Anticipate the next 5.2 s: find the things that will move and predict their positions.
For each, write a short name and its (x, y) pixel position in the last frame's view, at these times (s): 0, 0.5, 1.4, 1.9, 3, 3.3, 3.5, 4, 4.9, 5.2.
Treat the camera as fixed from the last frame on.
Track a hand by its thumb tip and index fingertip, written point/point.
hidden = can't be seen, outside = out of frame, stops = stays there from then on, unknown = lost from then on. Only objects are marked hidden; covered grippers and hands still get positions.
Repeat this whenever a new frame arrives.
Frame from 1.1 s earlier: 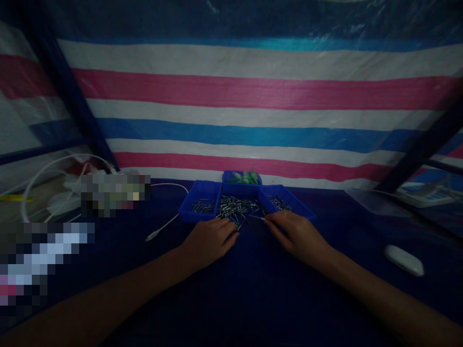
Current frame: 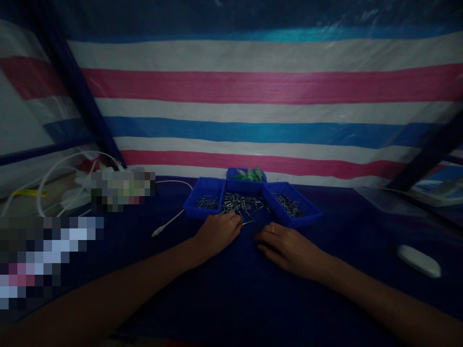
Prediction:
silver metal screw: (246, 223) (255, 238) (255, 248) (253, 243) (254, 239) (255, 239) (253, 237) (254, 236) (255, 251) (248, 242)
left hand: (241, 226)/(237, 227) (244, 242)/(242, 243) (253, 251)/(256, 249) (251, 247)/(247, 245) (242, 239)/(240, 242) (242, 239)/(241, 242) (244, 240)/(242, 241) (244, 238)/(242, 240) (252, 254)/(255, 252) (246, 247)/(248, 245)
right hand: (261, 246)/(254, 244) (265, 242)/(258, 235) (259, 247)/(256, 250) (258, 247)/(257, 251) (265, 243)/(264, 245) (264, 243)/(263, 244) (263, 240)/(261, 243) (262, 241)/(262, 245) (257, 250)/(258, 258) (259, 248)/(255, 243)

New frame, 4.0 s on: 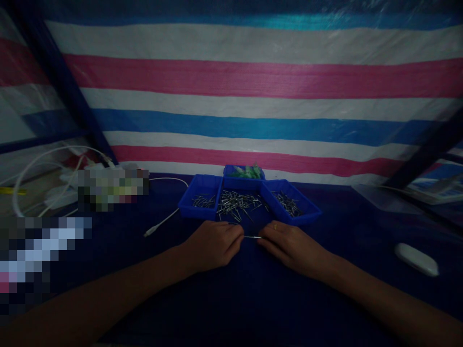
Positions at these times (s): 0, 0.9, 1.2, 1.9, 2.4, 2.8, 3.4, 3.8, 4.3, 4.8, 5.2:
silver metal screw: (252, 237) (253, 253) (246, 244) (250, 236) (250, 238) (249, 241) (251, 245) (251, 236) stops
left hand: (242, 239)/(239, 241) (250, 257)/(254, 254) (244, 249)/(246, 247) (244, 240)/(240, 242) (243, 241)/(237, 244) (248, 246)/(250, 240) (249, 250)/(245, 247) (244, 241)/(237, 243) (244, 240)/(238, 244) (244, 247)/(240, 249) (242, 240)/(236, 244)
right hand: (260, 242)/(260, 246) (256, 252)/(256, 260) (258, 250)/(253, 244) (262, 240)/(257, 241) (263, 240)/(259, 241) (259, 241)/(256, 247) (257, 249)/(253, 247) (262, 238)/(259, 240) (263, 239)/(262, 242) (263, 243)/(256, 245) (262, 241)/(261, 245)

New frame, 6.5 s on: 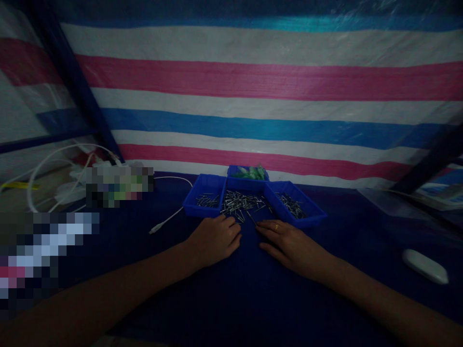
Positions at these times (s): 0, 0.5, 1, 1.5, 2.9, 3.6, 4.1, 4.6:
silver metal screw: (252, 219) (250, 220) (249, 229) (248, 241) (255, 241) (254, 249) (256, 246) (255, 239)
left hand: (239, 235)/(235, 236) (240, 236)/(235, 235) (243, 240)/(245, 233) (244, 241)/(240, 241) (251, 242)/(250, 241) (252, 253)/(257, 252) (252, 250)/(251, 248) (248, 242)/(245, 244)
right hand: (261, 245)/(252, 229) (260, 251)/(250, 231) (262, 252)/(248, 236) (263, 256)/(249, 250) (264, 245)/(261, 249) (262, 251)/(257, 250) (263, 251)/(257, 251) (266, 242)/(264, 244)

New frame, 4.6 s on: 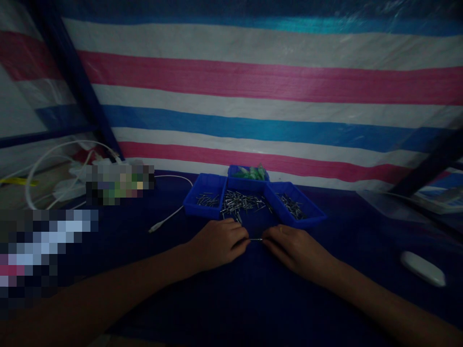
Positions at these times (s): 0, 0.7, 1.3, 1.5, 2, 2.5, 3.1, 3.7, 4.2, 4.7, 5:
left hand: (248, 242)/(245, 244) (246, 241)/(243, 243) (246, 241)/(242, 243) (244, 240)/(239, 244) (245, 246)/(243, 248) (248, 241)/(245, 244) (244, 239)/(241, 241) (235, 233)/(238, 227) (235, 232)/(237, 229) (231, 233)/(236, 232) (242, 241)/(249, 239)
right hand: (267, 243)/(264, 244) (268, 244)/(267, 246) (268, 244)/(268, 248) (268, 242)/(266, 245) (267, 249)/(261, 247) (267, 244)/(266, 247) (268, 242)/(265, 243) (297, 202)/(299, 202) (265, 252)/(255, 250) (265, 251)/(257, 249) (264, 248)/(256, 238)

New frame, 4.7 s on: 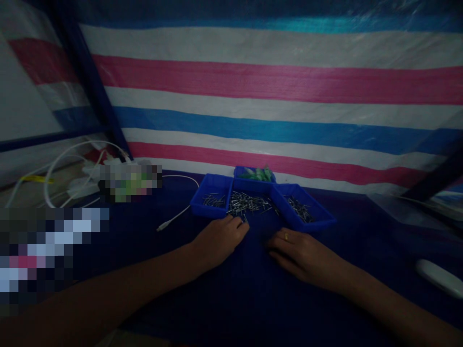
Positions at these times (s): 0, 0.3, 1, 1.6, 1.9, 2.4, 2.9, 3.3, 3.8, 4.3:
left hand: (238, 234)/(244, 233) (250, 242)/(257, 240) (259, 250)/(262, 247) (257, 247)/(252, 247) stops
right hand: (274, 253)/(265, 251) (273, 250)/(265, 240) (272, 249)/(273, 256) stops

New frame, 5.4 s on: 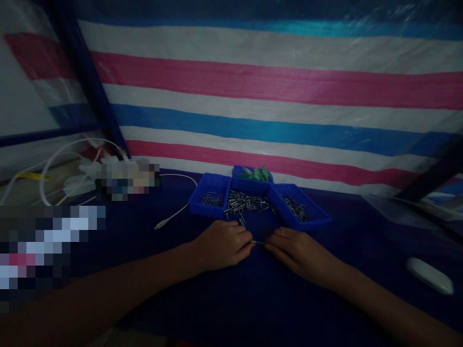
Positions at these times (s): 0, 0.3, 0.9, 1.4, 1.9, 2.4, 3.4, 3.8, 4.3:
silver metal screw: (258, 243) (258, 243) (260, 240) (262, 242) (260, 246) (260, 240) (259, 239) (270, 221) hidden
left hand: (253, 246)/(245, 246) (252, 245)/(245, 246) (253, 244)/(245, 245) (260, 246)/(263, 242) (257, 250)/(257, 248) (253, 244)/(247, 246) (251, 239)/(249, 240) (245, 235)/(243, 234) (242, 234)/(239, 233)
right hand: (268, 247)/(267, 253) (268, 248)/(267, 253) (270, 245)/(264, 245) (268, 246)/(269, 255) (268, 247)/(261, 241) (269, 242)/(265, 244) (270, 243)/(268, 246) (282, 230)/(278, 232) (301, 213)/(307, 221)

